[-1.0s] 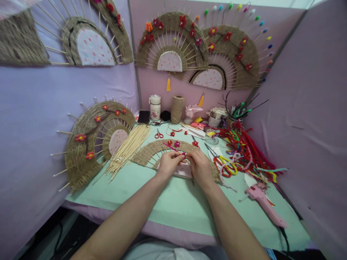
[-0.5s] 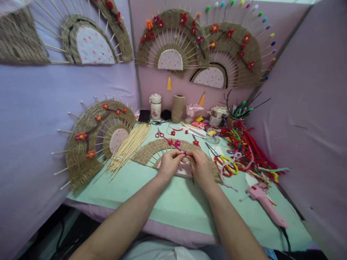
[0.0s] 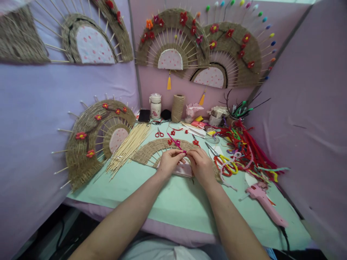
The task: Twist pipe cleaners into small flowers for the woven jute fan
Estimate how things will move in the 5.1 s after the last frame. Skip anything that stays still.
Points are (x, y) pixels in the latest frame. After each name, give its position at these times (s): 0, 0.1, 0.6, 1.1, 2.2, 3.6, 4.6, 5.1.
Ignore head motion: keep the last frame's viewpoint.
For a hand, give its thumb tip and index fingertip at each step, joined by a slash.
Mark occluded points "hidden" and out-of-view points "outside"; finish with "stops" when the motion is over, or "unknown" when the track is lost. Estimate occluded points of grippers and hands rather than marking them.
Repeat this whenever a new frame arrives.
magenta pipe cleaner: (181, 149) (180, 150) (180, 149) (183, 146) (185, 155) (181, 151) stops
right hand: (188, 155)/(185, 155) (187, 156)/(185, 155) (187, 156)/(186, 157) (188, 157)/(190, 162) (190, 153)/(188, 159) stops

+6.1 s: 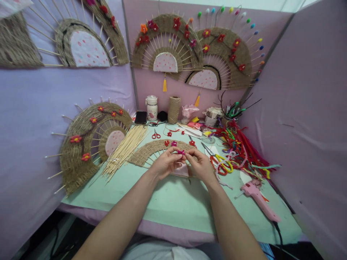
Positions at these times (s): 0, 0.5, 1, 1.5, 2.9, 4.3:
magenta pipe cleaner: (182, 152) (183, 154) (186, 159) (186, 161) (184, 161) (184, 159)
left hand: (183, 155)/(181, 152) (184, 155)/(182, 151) (186, 159)/(184, 156) stops

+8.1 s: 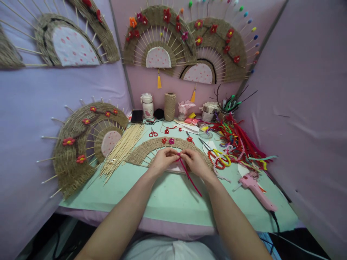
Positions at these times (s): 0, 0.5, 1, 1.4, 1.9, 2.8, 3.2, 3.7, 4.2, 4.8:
magenta pipe cleaner: (182, 160) (181, 156) (181, 160) (182, 160) (183, 159) (180, 160) (180, 154) (180, 149) (181, 152) (178, 148)
right hand: (182, 154)/(180, 158) (181, 153)/(180, 153) (181, 153)/(181, 156) (180, 153)/(180, 154) (182, 152)/(182, 155) (182, 155)/(182, 154) (182, 154)/(182, 155) (184, 151)/(183, 150) (183, 151)/(185, 146) (182, 152)/(179, 147)

